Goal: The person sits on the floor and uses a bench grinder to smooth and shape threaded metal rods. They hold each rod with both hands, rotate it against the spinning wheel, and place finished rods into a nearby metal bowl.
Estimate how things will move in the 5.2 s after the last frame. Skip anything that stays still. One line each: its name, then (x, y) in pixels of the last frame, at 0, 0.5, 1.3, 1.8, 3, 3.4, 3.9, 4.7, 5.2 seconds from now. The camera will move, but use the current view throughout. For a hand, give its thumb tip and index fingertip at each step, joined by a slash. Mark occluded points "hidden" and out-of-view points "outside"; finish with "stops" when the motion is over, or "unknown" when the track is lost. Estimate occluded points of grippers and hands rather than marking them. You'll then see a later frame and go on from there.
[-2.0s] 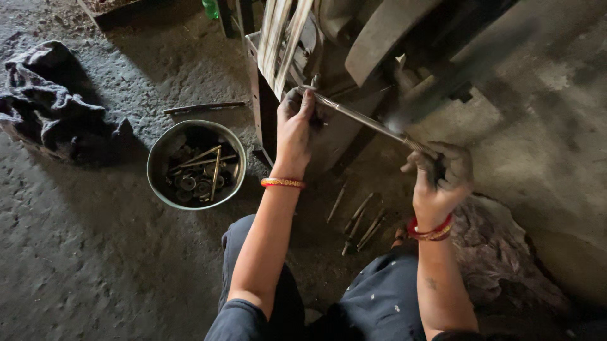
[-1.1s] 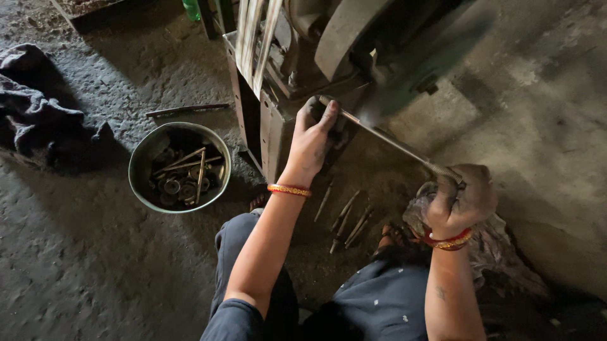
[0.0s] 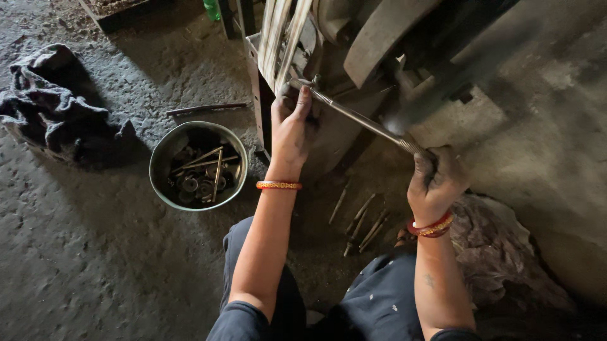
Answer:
threaded metal rod: (364, 120) (391, 136) (366, 123) (366, 118) (379, 124) (388, 141) (412, 151) (413, 158) (408, 154)
left hand: (305, 86)/(308, 88) (333, 99)/(333, 93) (309, 89)/(310, 85) (312, 90)/(310, 80) (334, 106)/(334, 107) (335, 107)/(334, 114) (354, 109)/(356, 102) (352, 111)/(354, 105) (347, 107)/(350, 101)
right hand: (417, 151)/(424, 151) (447, 178)/(454, 180) (422, 157)/(423, 164) (426, 156)/(422, 171) (421, 149)/(429, 148) (411, 158)/(418, 155) (447, 180)/(457, 176) (442, 190)/(462, 184) (435, 181)/(455, 174)

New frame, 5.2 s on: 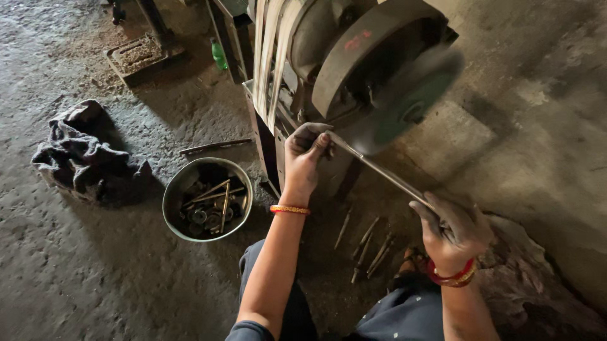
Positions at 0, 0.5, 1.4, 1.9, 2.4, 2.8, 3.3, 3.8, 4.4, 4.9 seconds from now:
threaded metal rod: (387, 175) (394, 178) (397, 177) (390, 171) (405, 176) (399, 175) (402, 177) (396, 173) (393, 169) (398, 174)
left hand: (328, 135)/(330, 130) (338, 138)/(340, 132) (342, 140)/(345, 132) (332, 130)/(335, 124) (344, 132)/(345, 131) (341, 130)/(343, 129) (348, 132)/(349, 133) (341, 131)/(345, 128) (339, 129)/(342, 125) (347, 134)/(348, 129)
right hand: (415, 199)/(432, 192) (431, 204)/(442, 205) (441, 201)/(441, 212) (427, 203)/(437, 192) (426, 205)/(444, 195) (421, 198)/(437, 194) (429, 201)/(443, 199) (421, 202)/(437, 194) (416, 192)/(429, 193) (423, 201)/(426, 191)

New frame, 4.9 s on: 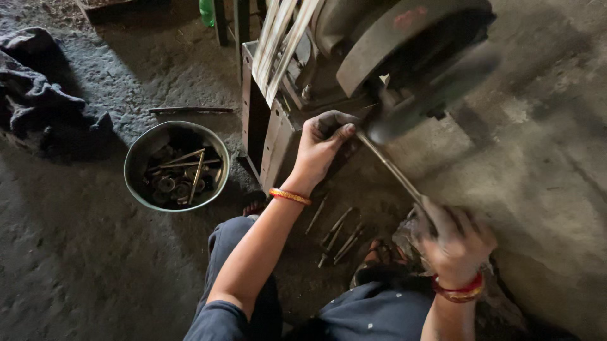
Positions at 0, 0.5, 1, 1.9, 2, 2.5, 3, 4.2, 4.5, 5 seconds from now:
left hand: (353, 127)/(354, 123) (381, 173)/(399, 173) (388, 158)/(401, 165) (392, 160)/(402, 169) (396, 163)/(404, 176) (393, 158)/(400, 170) (397, 159)/(406, 172) (405, 164)/(409, 174) (402, 161)/(408, 172) (401, 159)/(406, 171)
right hand: (420, 206)/(427, 197) (430, 218)/(440, 206) (424, 204)/(442, 205) (424, 211)/(440, 205) (426, 214)/(441, 209) (425, 211)/(441, 214) (425, 214)/(446, 213) (430, 220)/(447, 216) (433, 216)/(442, 220) (428, 218)/(444, 218)

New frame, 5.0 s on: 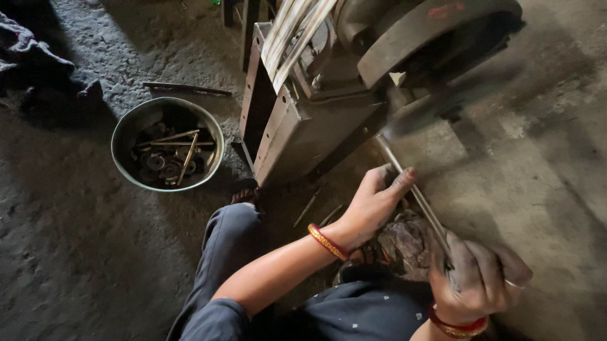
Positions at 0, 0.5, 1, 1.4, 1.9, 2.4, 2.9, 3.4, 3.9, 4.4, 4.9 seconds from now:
threaded metal rod: (416, 193) (413, 191) (412, 190) (416, 195) (407, 187) (409, 186) (415, 194) (411, 179) (416, 187) (413, 187) (407, 181)
right hand: (434, 232)/(450, 234) (432, 230)/(447, 232) (432, 232)/(448, 230) (430, 237)/(448, 233) (422, 223)/(439, 227) (427, 231)/(441, 231) (423, 234)/(442, 233) (429, 217)/(441, 214) (429, 220)/(445, 223) (429, 223)/(442, 225) (421, 216)/(434, 221)

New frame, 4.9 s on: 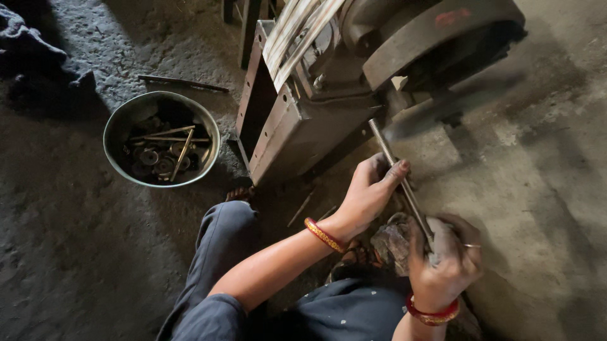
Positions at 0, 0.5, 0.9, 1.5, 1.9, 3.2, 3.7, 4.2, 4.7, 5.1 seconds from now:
threaded metal rod: (404, 183) (410, 191) (403, 184) (403, 181) (409, 191) (409, 197) (412, 201) (407, 192) stops
left hand: (408, 164)/(405, 174) (410, 176)/(409, 182) (408, 168)/(404, 174) (409, 168)/(402, 174) (414, 177)/(409, 179) (414, 182)/(403, 188) (417, 186)/(407, 192) (415, 180)/(404, 186) (417, 185)/(407, 191) (416, 184)/(403, 188)
right hand: (417, 218)/(429, 223) (421, 225)/(433, 224) (410, 226)/(424, 216) (414, 217)/(428, 216) (418, 227)/(432, 224) (416, 232)/(433, 232) (421, 237)/(436, 237) (419, 230)/(431, 231) (413, 238)/(430, 232) (418, 231)/(429, 232)

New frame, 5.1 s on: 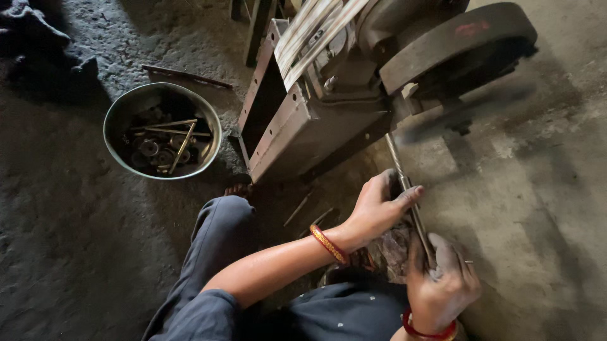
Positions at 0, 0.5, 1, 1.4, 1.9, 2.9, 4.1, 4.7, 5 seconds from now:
threaded metal rod: (412, 200) (411, 200) (409, 200) (411, 197) (410, 201) (406, 197) (405, 190) (407, 194) (408, 188)
left hand: (420, 189)/(407, 193) (423, 192)/(413, 195) (419, 190)/(409, 192) (418, 185)/(409, 191) (416, 189)/(407, 192) (413, 187)/(407, 189) (412, 179)/(399, 184) stops
right hand: (419, 235)/(430, 237) (417, 238)/(427, 241) (416, 240)/(429, 240) (416, 241)/(430, 236) (415, 239)/(428, 237) (409, 239)/(423, 235) (414, 231)/(423, 225) (411, 231)/(430, 220) (421, 223)/(430, 224)

